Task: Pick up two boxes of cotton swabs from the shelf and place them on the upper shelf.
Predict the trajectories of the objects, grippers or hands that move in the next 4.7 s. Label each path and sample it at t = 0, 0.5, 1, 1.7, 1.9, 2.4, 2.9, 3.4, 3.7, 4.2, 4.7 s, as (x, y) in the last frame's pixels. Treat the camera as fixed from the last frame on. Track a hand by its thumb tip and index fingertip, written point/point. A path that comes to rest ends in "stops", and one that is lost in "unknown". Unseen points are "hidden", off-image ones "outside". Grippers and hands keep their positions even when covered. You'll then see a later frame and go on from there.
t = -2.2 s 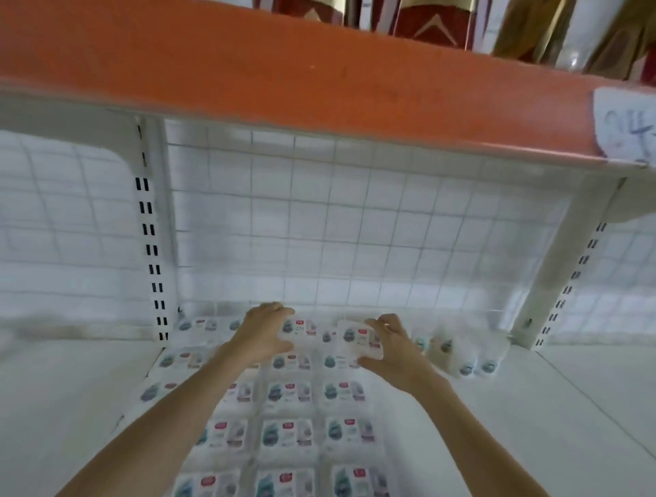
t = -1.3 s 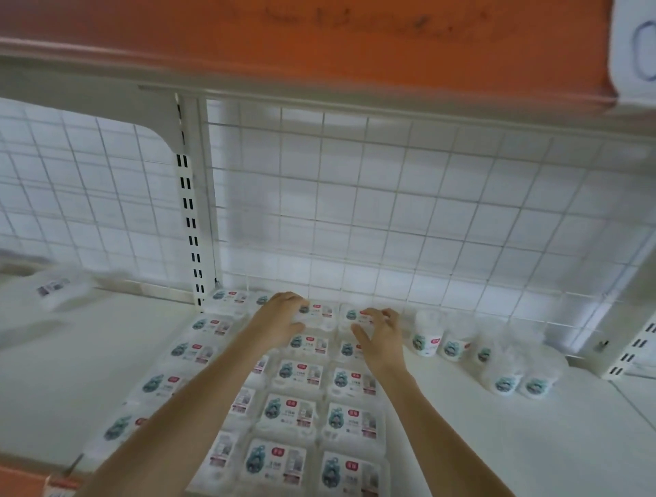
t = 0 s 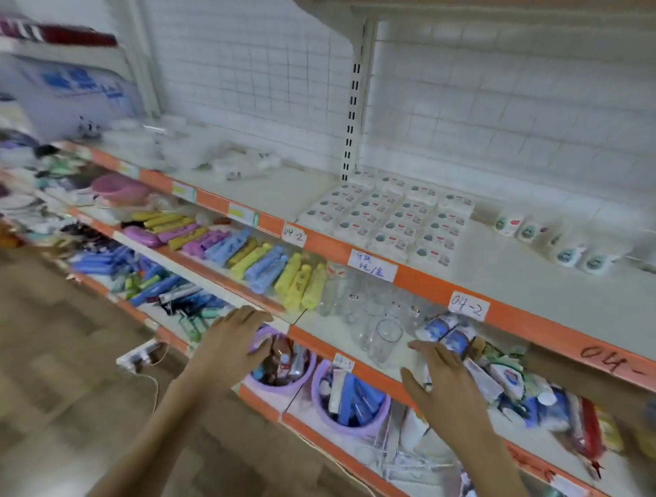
clear flat cotton swab box: hidden hidden hidden hidden hidden (192, 126) (196, 131) (184, 131) (177, 131) (182, 140) (169, 120)
left hand: (268, 341)/(267, 331) (131, 346)/(132, 323) (21, 262)/(21, 246) (94, 131)/(98, 122) (126, 116)/(130, 109) (186, 127)/(194, 117) (193, 137)/(201, 127) (186, 120)/(194, 126) (183, 119)/(185, 127) (172, 145)/(191, 136) (166, 129)/(175, 107)
right hand: (403, 377)/(408, 352) (275, 327)/(278, 304) (149, 228)/(157, 211) (178, 119)/(181, 108) (192, 114)/(196, 107) (206, 127)/(215, 125) (204, 132)/(218, 130) (211, 113)/(214, 125) (211, 119)/(209, 133) (190, 140)/(207, 129) (193, 144)/(206, 123)

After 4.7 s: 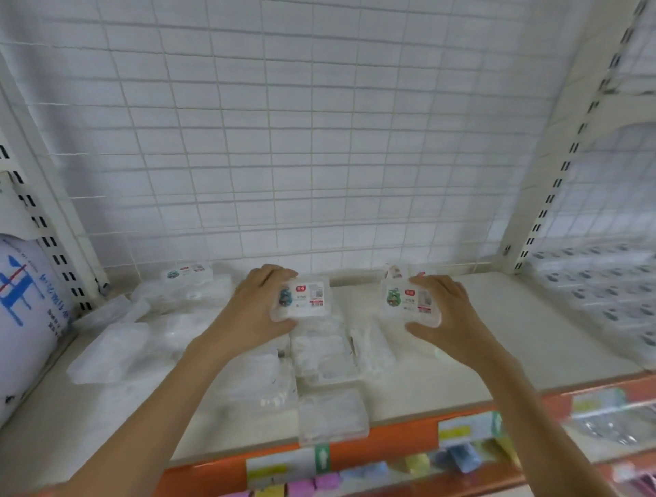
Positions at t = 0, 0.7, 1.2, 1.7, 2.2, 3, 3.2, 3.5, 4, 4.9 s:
clear flat cotton swab box: (301, 298) (640, 458) outside outside (615, 271) (595, 272) stops
clear flat cotton swab box with green picture: (410, 301) outside outside outside (644, 269) (620, 269) stops
left hand: (299, 317)/(298, 268) outside/(634, 429) outside outside outside/(622, 250) (633, 274)/(612, 262) (632, 276)/(609, 263) (646, 275)/(611, 259) outside outside
right hand: (405, 324)/(409, 278) outside outside outside outside outside/(654, 258) outside/(654, 259) outside outside outside

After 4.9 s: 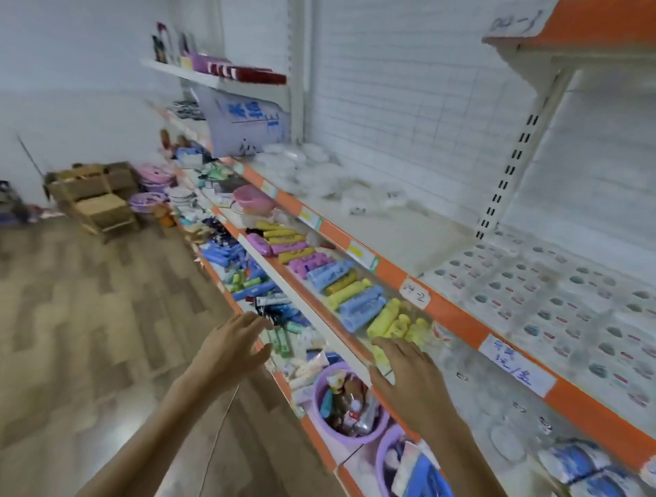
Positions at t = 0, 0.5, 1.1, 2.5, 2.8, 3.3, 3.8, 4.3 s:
small round cotton swab container: (355, 207) (355, 207) (355, 207) (352, 180) (348, 176) (349, 175) (344, 170) (356, 212)
small round cotton swab container: hidden hidden (374, 178) (364, 178) (362, 180) (364, 182) (362, 179) (361, 239)
left hand: (269, 351)/(269, 338) (224, 239)/(228, 228) (333, 179)/(339, 177) (358, 172)/(368, 171) (346, 173)/(363, 169) (347, 173)/(361, 169) (351, 163)/(358, 163) (367, 198)/(370, 210)
right hand: (371, 361)/(368, 336) (313, 237)/(317, 223) (378, 179)/(383, 171) (363, 180)/(367, 168) (360, 181)/(367, 174) (362, 179)/(376, 174) (366, 168)/(378, 171) (368, 222)/(387, 232)

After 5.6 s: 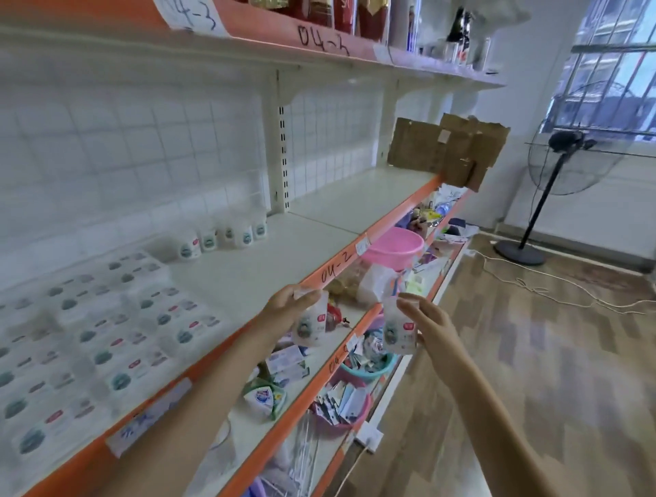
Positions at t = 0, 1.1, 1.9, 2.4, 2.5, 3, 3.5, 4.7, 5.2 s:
small round cotton swab container: (311, 318) (208, 240) (204, 245) (204, 245) (204, 245) (204, 245) (204, 245) hidden hidden
small round cotton swab container: (400, 326) (232, 225) (226, 234) (226, 234) (225, 234) (226, 235) (226, 235) hidden hidden
left hand: (323, 290)/(319, 291) (214, 229)/(186, 226) (207, 238)/(189, 239) (206, 237)/(179, 234) (207, 236)/(179, 232) (206, 240)/(192, 233) (283, 322)/(260, 330) unknown
right hand: (392, 304)/(394, 297) (229, 219)/(212, 207) (224, 230)/(210, 223) (224, 228)/(214, 222) (224, 229)/(214, 222) (257, 221)/(246, 207) (355, 262)/(349, 254) unknown

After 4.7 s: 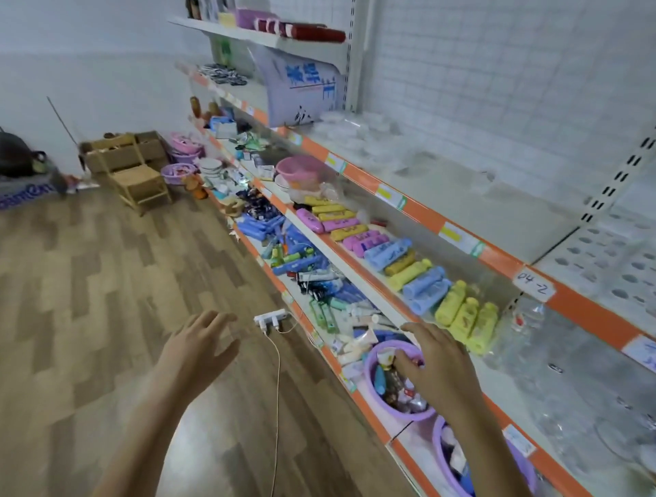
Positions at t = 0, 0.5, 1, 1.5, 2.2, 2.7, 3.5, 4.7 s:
clear flat cotton swab box: hidden hidden hidden (374, 119) (388, 140) (387, 136) (387, 131) (400, 144)
clear flat cotton swab box: hidden hidden hidden (396, 130) (404, 141) (404, 140) (412, 130) (429, 185)
left hand: (234, 349)/(231, 331) (277, 244)/(277, 228) (304, 156)/(304, 147) (360, 110)/(365, 103) (382, 146)/(397, 141) (386, 137)/(394, 134) (377, 140)/(394, 128) (385, 150)/(411, 136)
right hand: (398, 345)/(400, 322) (387, 231)/(391, 224) (377, 157)/(381, 146) (399, 125)/(404, 121) (391, 138)/(406, 136) (397, 134)/(408, 138) (408, 129)/(418, 127) (416, 197)/(443, 175)

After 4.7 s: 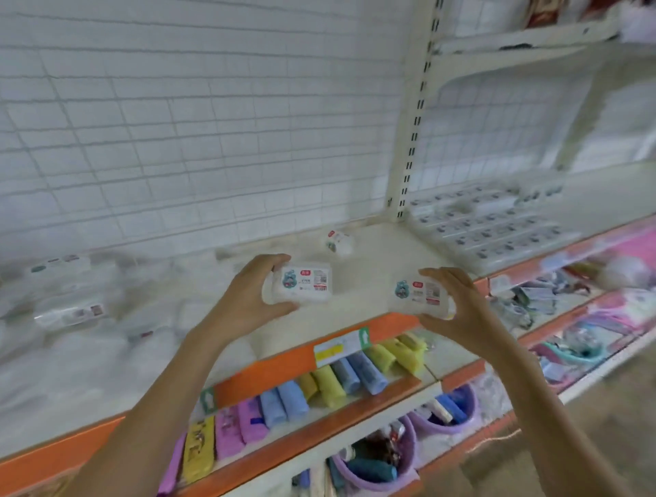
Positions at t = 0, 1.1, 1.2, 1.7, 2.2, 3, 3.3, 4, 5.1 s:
clear flat cotton swab box: (302, 282) (533, 254) (524, 237) (456, 202) (435, 209) (446, 211) (453, 209) (453, 209) hidden
clear flat cotton swab box: (421, 295) outside (650, 267) (518, 201) (459, 206) (463, 207) (473, 204) (473, 204) hidden
left hand: (301, 308)/(291, 260) (534, 270)/(518, 236) (523, 253)/(508, 222) (453, 216)/(436, 194) (436, 221)/(413, 204) (445, 221)/(428, 209) (453, 212)/(422, 200) (577, 328)/(548, 328) outside
right hand: (419, 319)/(419, 273) outside (654, 284)/outside (524, 215)/(517, 191) (467, 212)/(456, 197) (469, 211)/(460, 201) (487, 205)/(476, 190) (621, 301)/(618, 283) outside/(401, 487)

